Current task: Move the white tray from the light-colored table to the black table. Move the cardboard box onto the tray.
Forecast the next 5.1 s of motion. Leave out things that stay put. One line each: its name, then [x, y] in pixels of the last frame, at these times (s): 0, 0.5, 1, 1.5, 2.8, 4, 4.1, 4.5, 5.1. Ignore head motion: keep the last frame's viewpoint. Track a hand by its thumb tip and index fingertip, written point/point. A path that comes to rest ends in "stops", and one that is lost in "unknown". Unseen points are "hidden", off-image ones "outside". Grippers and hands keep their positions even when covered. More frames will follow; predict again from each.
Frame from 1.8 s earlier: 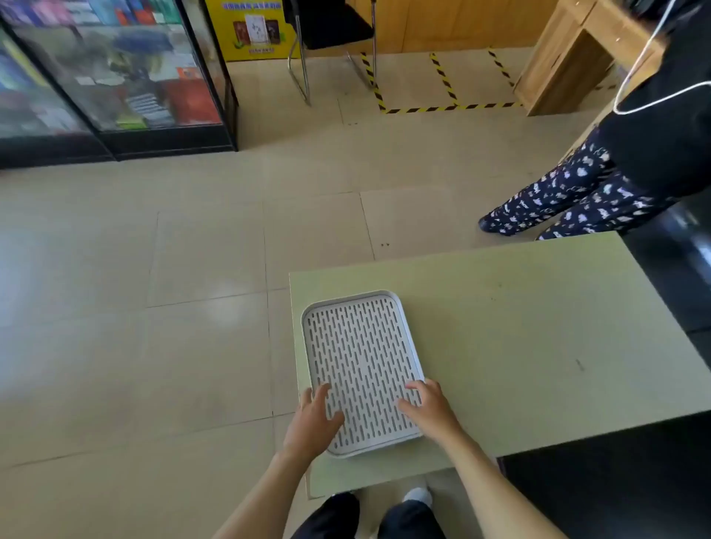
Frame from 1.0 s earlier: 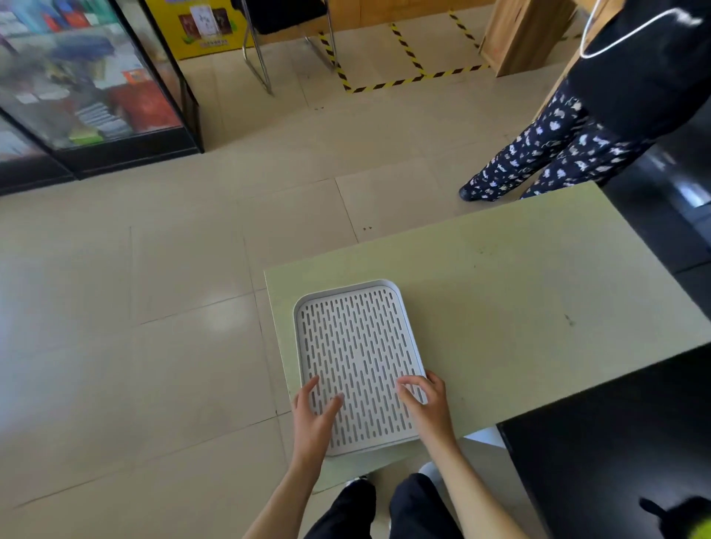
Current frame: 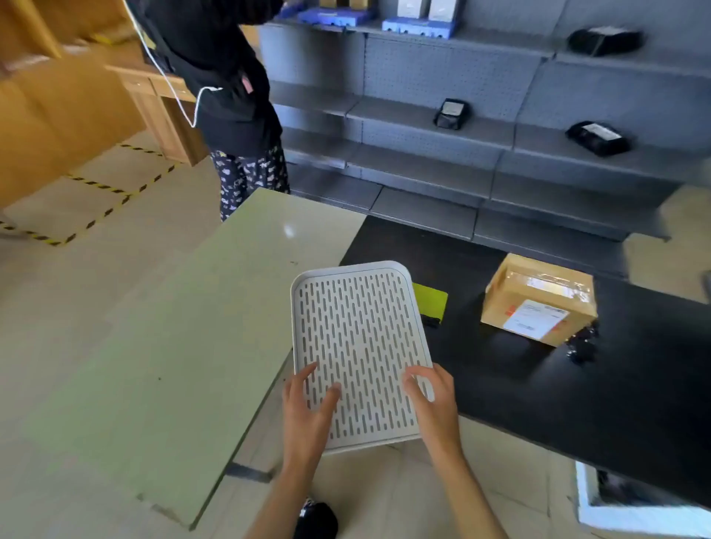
white slotted tray: [360, 355] [537, 393] [633, 337] outside outside outside stops
taped cardboard box: [540, 300] [540, 300] [540, 300] [540, 300] [540, 300] [540, 300] [540, 300] [540, 300] [548, 286]
left hand: [341, 384]/[320, 363] [518, 419]/[506, 391] [613, 343]/[592, 314] [700, 329]/[690, 304] outside [589, 366]/[578, 361] [563, 362]/[555, 355] [512, 301]/[510, 291] [550, 277]/[542, 260]
right hand: [403, 378]/[403, 373] [602, 448]/[601, 444] [709, 379]/[703, 379] outside outside [636, 371]/[626, 362] [614, 367]/[608, 358] [598, 322]/[598, 310] [592, 300]/[592, 290]

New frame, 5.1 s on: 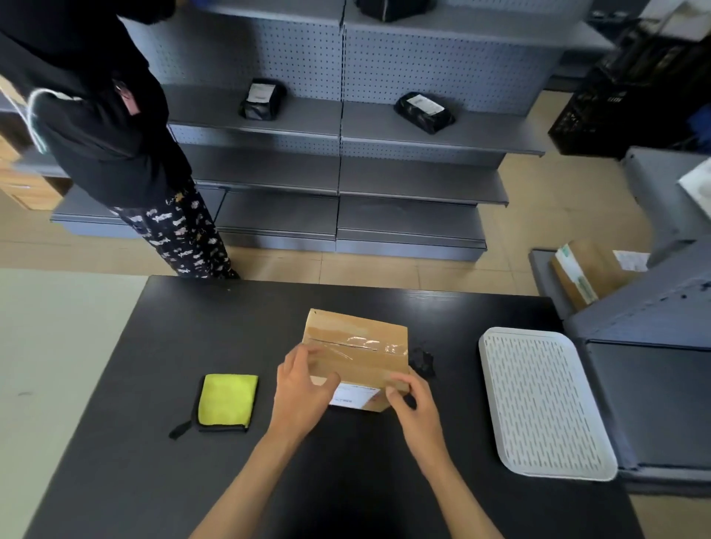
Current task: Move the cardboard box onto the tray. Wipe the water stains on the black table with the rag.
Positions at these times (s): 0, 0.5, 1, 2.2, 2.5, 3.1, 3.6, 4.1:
taped cardboard box: [355, 358] [469, 325] [553, 346] stops
yellow-green rag with black edge: [227, 401] [227, 401] [227, 401] [227, 401] [227, 401] [227, 400] [236, 402] [300, 409]
left hand: [333, 376]/[323, 351] [467, 347]/[462, 324] [577, 367]/[564, 351] [474, 392]/[467, 373] [375, 416]/[371, 395] [233, 426]/[228, 404] [227, 418]/[215, 409] [287, 427]/[279, 421]
right hand: [387, 392]/[385, 379] [531, 354]/[530, 343] [624, 366]/[619, 361] [522, 389]/[514, 373] [431, 410]/[424, 394] [289, 454]/[290, 436] [289, 482]/[293, 466] [314, 460]/[313, 442]

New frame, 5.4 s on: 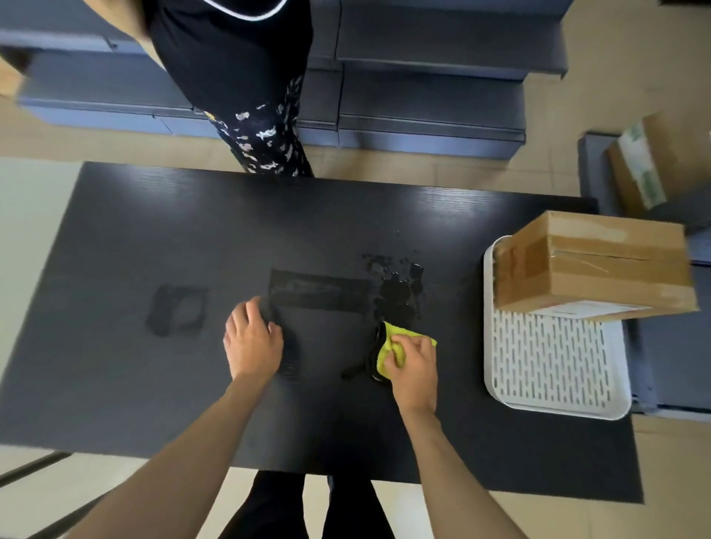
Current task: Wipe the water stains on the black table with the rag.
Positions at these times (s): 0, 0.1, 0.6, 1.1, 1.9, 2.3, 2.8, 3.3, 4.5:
yellow-green rag with black edge: [403, 350] [410, 335] [418, 248] [380, 358] [380, 250] [338, 365] [338, 271] [316, 313] [270, 293]
left hand: [270, 329]/[258, 307] [263, 340]/[246, 310] [262, 336]/[251, 319] [252, 343]/[252, 318] [249, 347]/[249, 320] [236, 335]/[234, 314] [230, 338]/[233, 311] [223, 345]/[229, 317] [191, 346]/[211, 308]
right hand: [389, 356]/[391, 343] [400, 340]/[400, 327] [421, 248]/[421, 234] [373, 373]/[370, 356] [374, 252]/[372, 240] [331, 382]/[328, 366] [333, 278]/[331, 265] [304, 321]/[300, 304] [263, 299]/[257, 286]

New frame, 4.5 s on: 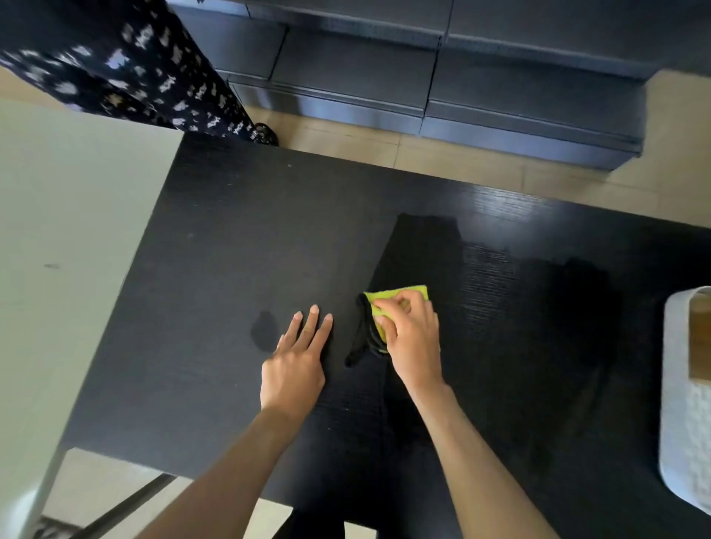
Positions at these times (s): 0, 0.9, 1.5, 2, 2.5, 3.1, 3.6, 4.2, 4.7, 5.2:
yellow-green rag with black edge: [391, 315] [364, 230] [345, 318] [315, 425] [416, 450] [587, 510] [559, 434] [349, 400] [310, 352] [467, 377]
left hand: [301, 368]/[323, 324] [263, 383]/[290, 327] [267, 376]/[290, 326] [245, 384]/[267, 350] [301, 424]/[315, 388] [387, 442]/[399, 410] [357, 450]/[368, 414] [233, 421]/[238, 386] [211, 400]/[219, 367] [340, 389]/[350, 357]
right hand: [385, 322]/[380, 306] [358, 228]/[359, 214] [332, 324]/[330, 305] [299, 435]/[298, 420] [402, 455]/[401, 441] [572, 510]/[572, 491] [540, 432]/[542, 417] [328, 399]/[332, 387] [294, 351]/[296, 338] [451, 375]/[453, 362]

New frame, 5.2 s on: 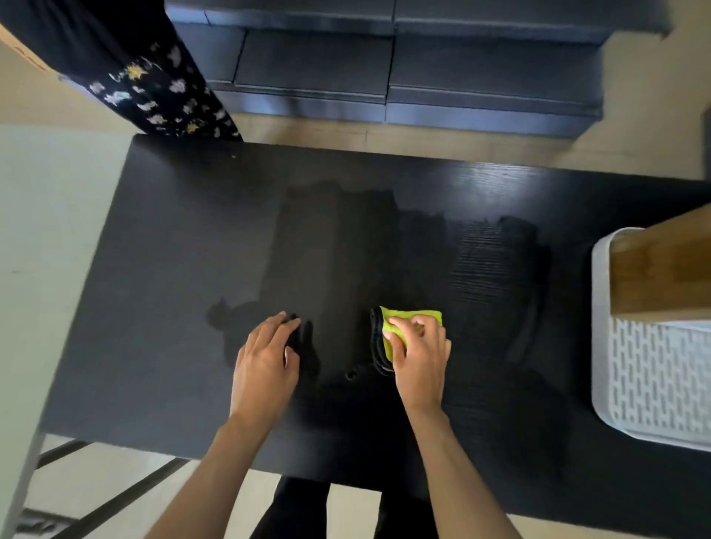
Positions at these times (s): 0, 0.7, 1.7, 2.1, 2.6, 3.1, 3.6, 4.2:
yellow-green rag with black edge: [408, 336] [542, 365] [499, 312] [352, 302] [262, 290] [310, 261] [451, 279] [551, 282]
left hand: [284, 355]/[293, 326] [378, 349]/[386, 320] [260, 348]/[268, 316] [186, 328]/[193, 299] [163, 315]/[167, 287] [197, 299]/[203, 270] [313, 291]/[319, 263] [381, 287]/[388, 259]
right hand: [393, 335]/[394, 322] [530, 380]/[530, 352] [478, 313]/[481, 287] [334, 306]/[333, 277] [230, 297]/[246, 266] [288, 266]/[294, 233] [423, 288]/[449, 250] [533, 290]/[562, 260]

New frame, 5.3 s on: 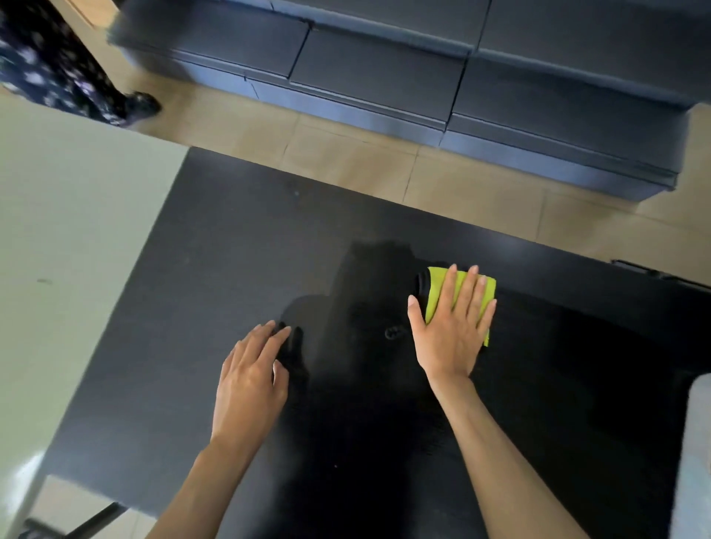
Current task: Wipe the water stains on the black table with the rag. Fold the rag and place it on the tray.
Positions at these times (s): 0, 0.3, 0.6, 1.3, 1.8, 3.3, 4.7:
yellow-green rag with black edge: [459, 303] [381, 269] [316, 267] [288, 381] [283, 452] outside outside
left hand: [271, 368]/[281, 335] [219, 362]/[231, 328] [195, 367]/[206, 329] [190, 401]/[215, 356] [176, 501]/[194, 461] outside outside
right hand: [417, 297]/[462, 270] [354, 266]/[380, 235] [290, 272]/[305, 236] [266, 408]/[263, 366] [276, 488]/[257, 465] outside outside

